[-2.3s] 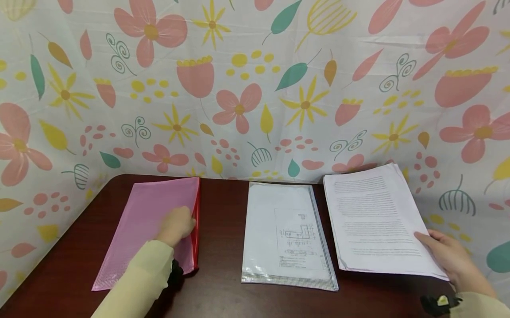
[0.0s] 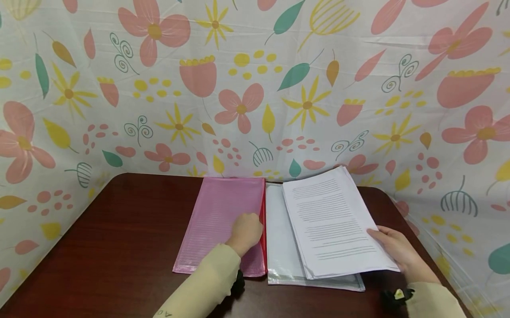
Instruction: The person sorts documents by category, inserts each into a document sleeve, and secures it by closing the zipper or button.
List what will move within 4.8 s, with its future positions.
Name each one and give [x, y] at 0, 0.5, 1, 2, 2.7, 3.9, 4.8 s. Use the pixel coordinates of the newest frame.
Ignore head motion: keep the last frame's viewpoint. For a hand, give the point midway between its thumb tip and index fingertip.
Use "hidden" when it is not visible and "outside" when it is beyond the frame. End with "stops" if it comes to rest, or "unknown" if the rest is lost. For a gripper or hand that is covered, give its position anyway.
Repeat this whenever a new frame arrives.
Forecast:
stack of printed papers: [334, 223] [326, 225] [321, 226] [310, 219] [305, 220] [303, 222] [299, 220]
clear sleeve with diagram sheet: [301, 237] [312, 239] [318, 236] stops
left hand: [265, 228] [273, 227] stops
right hand: [373, 228] [368, 227] [361, 226] [349, 221] [345, 223] [345, 227] [342, 226]

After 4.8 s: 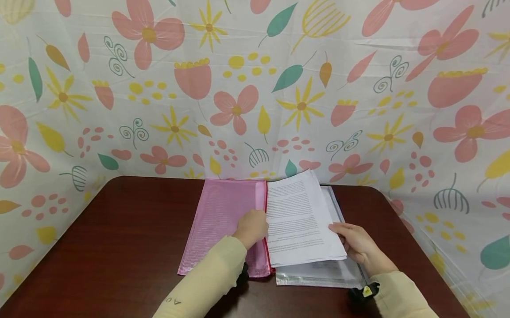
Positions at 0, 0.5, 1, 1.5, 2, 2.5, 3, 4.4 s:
stack of printed papers: [296, 220] [289, 220] [284, 220] [278, 221] [276, 221] [273, 222] [272, 219] [256, 221]
right hand: [337, 225] [330, 226] [323, 227] [318, 228] [316, 222] [312, 224] [312, 219] [299, 222]

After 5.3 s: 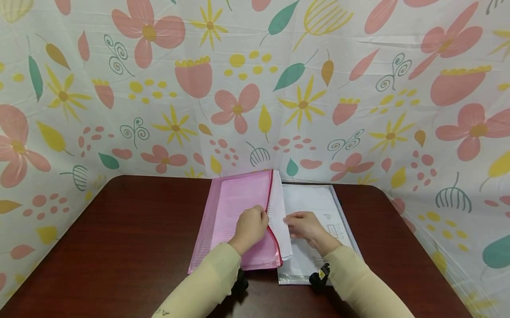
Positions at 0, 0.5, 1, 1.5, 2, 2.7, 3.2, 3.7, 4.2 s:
stack of printed papers: [249, 219] [245, 218] [242, 218] [240, 218] [234, 221] stops
left hand: [272, 217] [272, 215] [272, 214] [272, 213] [271, 219] [274, 245] stops
right hand: [292, 219] [287, 220] [283, 220] [286, 215] [279, 248] [290, 275] [288, 270] [286, 265] [285, 260]

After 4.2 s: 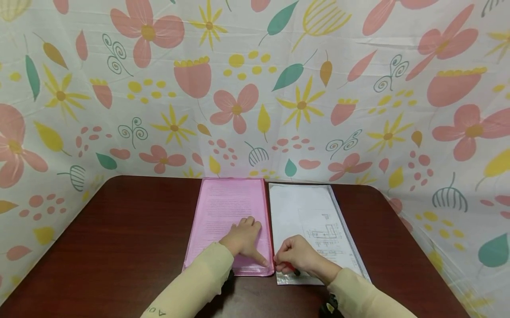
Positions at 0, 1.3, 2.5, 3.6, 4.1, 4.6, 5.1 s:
right hand: [283, 260] [282, 244] [280, 232] [278, 223] [278, 220] [277, 213] [276, 209]

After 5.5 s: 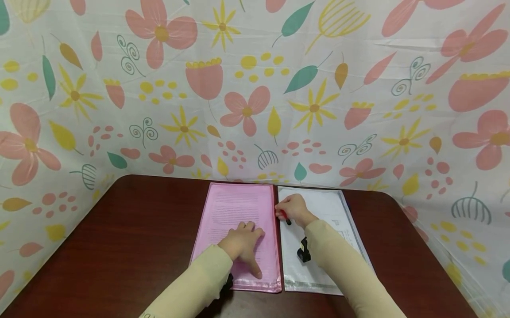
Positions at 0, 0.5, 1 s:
right hand: [284, 208] [284, 202] [283, 193]

